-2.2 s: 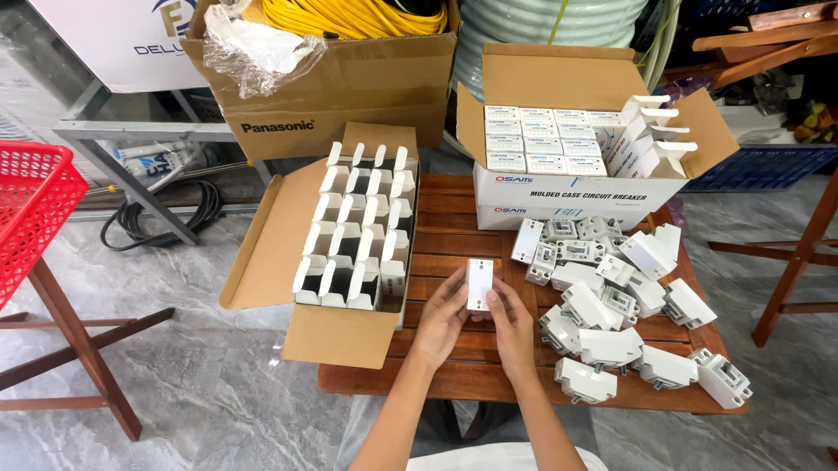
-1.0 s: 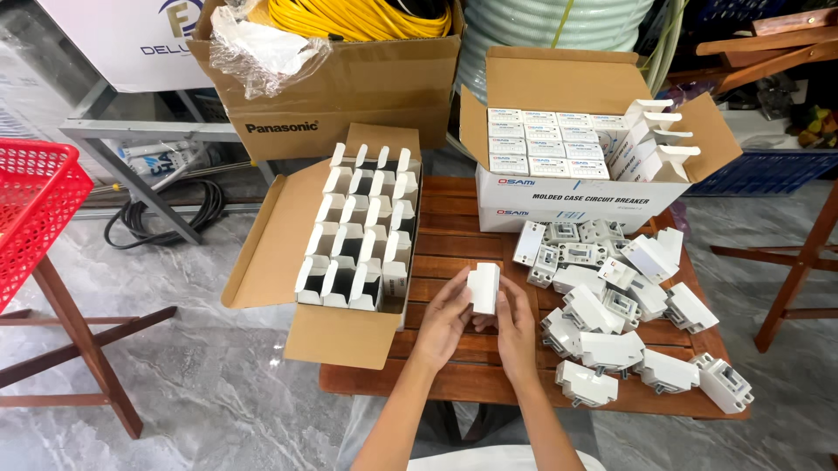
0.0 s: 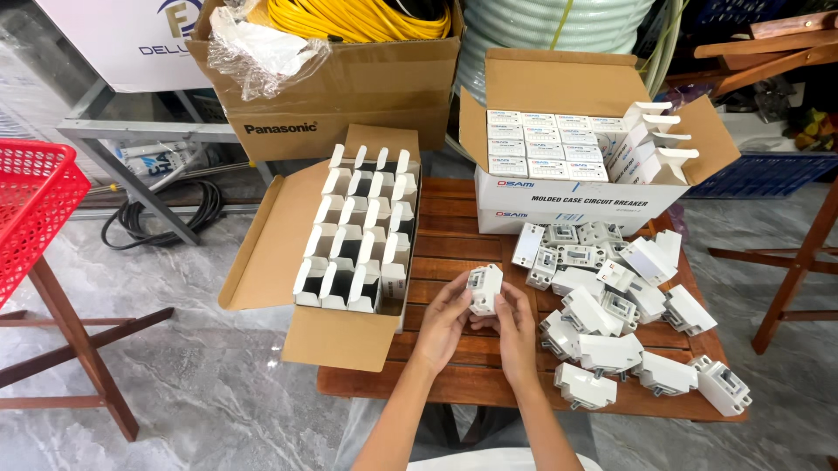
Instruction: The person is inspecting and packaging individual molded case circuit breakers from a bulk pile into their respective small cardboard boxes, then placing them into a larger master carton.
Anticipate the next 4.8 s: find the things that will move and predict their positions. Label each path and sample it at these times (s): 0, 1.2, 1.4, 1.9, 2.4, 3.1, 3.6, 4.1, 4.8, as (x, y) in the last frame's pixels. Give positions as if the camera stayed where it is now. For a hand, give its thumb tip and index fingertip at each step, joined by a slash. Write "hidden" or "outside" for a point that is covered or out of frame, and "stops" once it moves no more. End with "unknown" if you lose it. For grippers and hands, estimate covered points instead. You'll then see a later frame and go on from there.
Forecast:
white circuit breaker: (484, 289) (484, 292) (484, 290) (479, 281) (480, 287) (499, 294) (496, 293) (485, 295) (505, 298)
small white cardboard box: (669, 167) (669, 167) (669, 167) (669, 167) (669, 167) (669, 167) (669, 167) (662, 145) (458, 283)
left hand: (470, 293)/(470, 273) (469, 288)/(471, 265) (470, 290)/(467, 265) (482, 301)/(466, 263) (481, 308)/(472, 270) (480, 300)/(492, 277) (703, 215)/(675, 187) (667, 134)/(656, 127) (478, 295)/(463, 291)
right hand: (500, 296)/(499, 282) (504, 295)/(491, 285) (500, 294)/(495, 276) (488, 299)/(491, 271) (484, 305)/(493, 277) (479, 295)/(500, 273) (522, 296)/(537, 280) (506, 298)/(517, 283) (507, 301)/(524, 282)

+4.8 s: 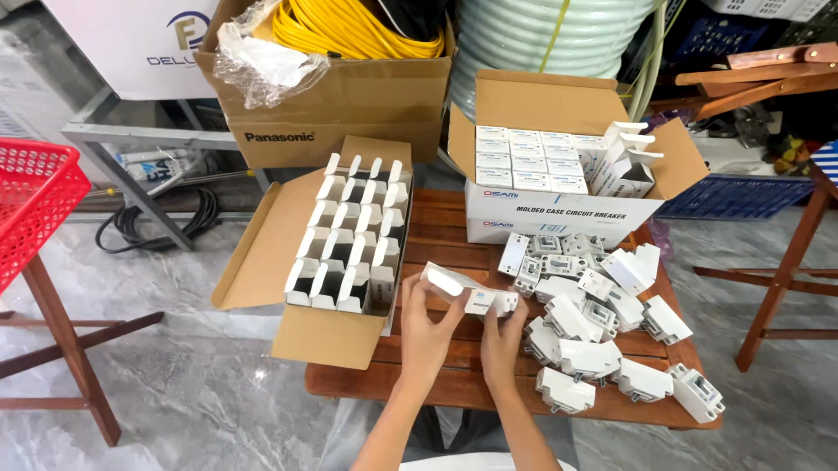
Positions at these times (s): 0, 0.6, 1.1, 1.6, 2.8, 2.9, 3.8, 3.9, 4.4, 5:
white circuit breaker: (492, 302) (427, 318) (459, 299) (453, 307) (457, 319) stops
small white cardboard box: (448, 284) (443, 295) (448, 314) (460, 311) (463, 321) stops
small clear plastic packet: hidden hidden hidden hidden hidden hidden (607, 292) (584, 287) (516, 303) (472, 319)
left hand: (465, 294)/(452, 291) (459, 336)/(446, 301) (468, 331)/(446, 292) (459, 325)/(452, 297) (479, 341)/(448, 301) (478, 341)/(447, 301) (481, 342)/(450, 310) (480, 341)/(451, 309) (481, 341)/(452, 307) (478, 343)/(455, 316)
right hand: (495, 305)/(511, 288) (428, 330)/(449, 290) (454, 305)/(472, 270) (451, 325)/(451, 314) (591, 306)/(597, 308) (591, 306)/(595, 305) (631, 287)/(622, 284) (603, 290)/(594, 287) (526, 307)/(528, 296) (485, 318)/(475, 314)

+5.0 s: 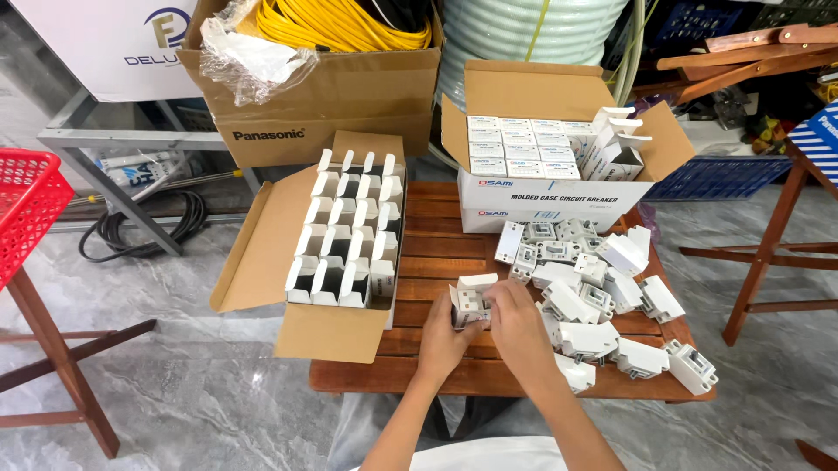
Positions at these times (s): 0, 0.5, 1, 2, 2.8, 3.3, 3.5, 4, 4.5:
small white cardboard box: (473, 304) (474, 299) (476, 300) (474, 299) (595, 120) (591, 138) stops
white circuit breaker: (575, 374) (575, 374) (575, 374) (575, 374) (575, 374) (575, 374) (575, 374) (575, 374) (546, 374)
left hand: (488, 325)/(463, 301) (476, 315)/(456, 291) (469, 307)/(474, 296) (443, 291)/(462, 286) (451, 294)/(470, 298) (456, 293)/(473, 296) (457, 297)/(472, 300) (461, 302)/(475, 304) (460, 303)/(473, 306)
right hand: (495, 300)/(485, 297) (494, 310)/(495, 284) (493, 300)/(497, 279) (454, 317)/(483, 298) (577, 129)/(607, 112) (583, 122)/(582, 132) (513, 192)/(526, 216) (595, 281)/(607, 275) (539, 394)/(554, 365)

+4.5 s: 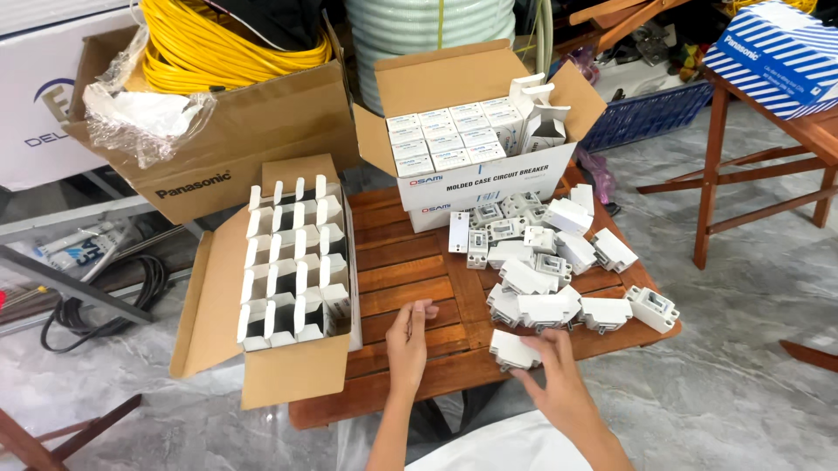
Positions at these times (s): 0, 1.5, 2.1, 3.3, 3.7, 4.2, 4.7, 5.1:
white circuit breaker: (516, 351) (420, 290) (424, 288) (424, 289) (418, 288) stops
left hand: (417, 305)/(432, 304) (433, 313)/(412, 284) (431, 313)/(411, 285) (418, 304)/(410, 286) (413, 304)/(405, 283) (399, 300)/(396, 279) (418, 303)/(410, 281) (428, 314)/(398, 281)
right hand: (515, 371)/(523, 339) (437, 295)/(430, 274) (442, 296)/(436, 274) (445, 290)/(431, 287) (442, 289)/(424, 307) (435, 296)/(419, 296) (431, 294)/(427, 276) (428, 308)/(425, 282)

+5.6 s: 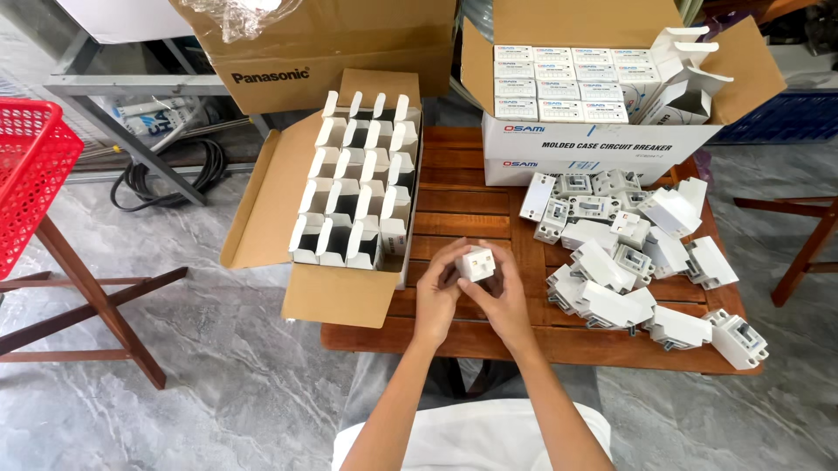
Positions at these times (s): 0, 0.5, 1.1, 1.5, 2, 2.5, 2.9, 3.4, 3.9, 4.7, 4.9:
white circuit breaker: (475, 264) (481, 249) (486, 249) (488, 253) (494, 255) (481, 246) (486, 254) (482, 251) (468, 257) (479, 248) (489, 248)
left hand: (471, 279)/(471, 247) (489, 278)/(473, 250) (481, 275)/(465, 240) (492, 281)/(477, 245) (495, 288)/(481, 248) (474, 270)/(464, 239) (485, 276)/(458, 233) (472, 268)/(463, 239) (460, 258)/(452, 236) (479, 270)/(457, 232) (482, 269)/(471, 240)
right hand: (457, 281)/(481, 240) (501, 253)/(497, 237) (507, 255)/(499, 241) (504, 254)/(491, 242) (513, 254)/(505, 239) (502, 253)/(490, 240) (506, 254)/(491, 241) (503, 254)/(493, 241) (493, 259)/(483, 243) (512, 252)/(487, 247) (506, 249)/(481, 244)

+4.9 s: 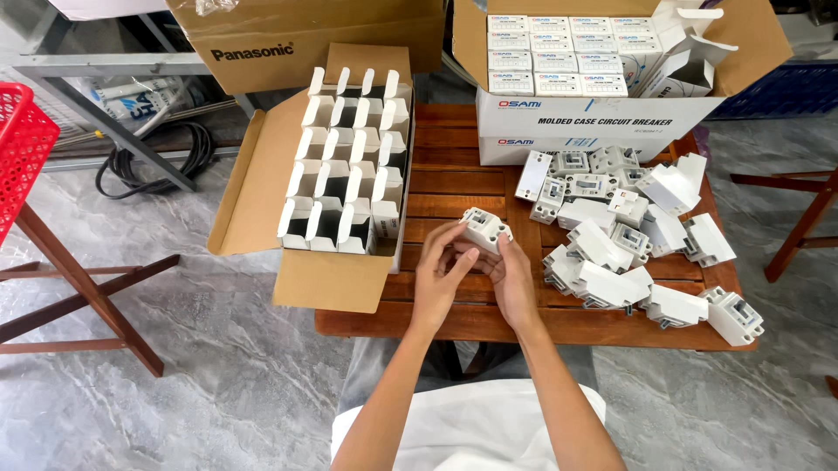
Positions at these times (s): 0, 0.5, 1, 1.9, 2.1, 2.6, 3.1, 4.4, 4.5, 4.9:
white circuit breaker: (486, 230) (476, 235) (462, 232) (476, 243) (471, 240) (463, 236) (464, 235) (502, 227) (503, 214) hidden
left hand: (478, 252)/(466, 222) (476, 254)/(460, 220) (469, 256)/(441, 215) (469, 260)/(462, 227) (464, 254)/(457, 224) (456, 247)/(449, 221) (456, 248)/(448, 221) (653, 148)/(658, 131) (690, 73)/(700, 53) (667, 3)/(665, 2)
right hand: (503, 231)/(478, 226) (478, 255)/(471, 240) (471, 251)/(472, 222) (475, 243)/(475, 233) (489, 236)/(476, 219) (463, 256)/(465, 225) (468, 252)/(466, 239) (511, 219)/(515, 215) (516, 220)/(521, 214) (529, 255)/(534, 241)

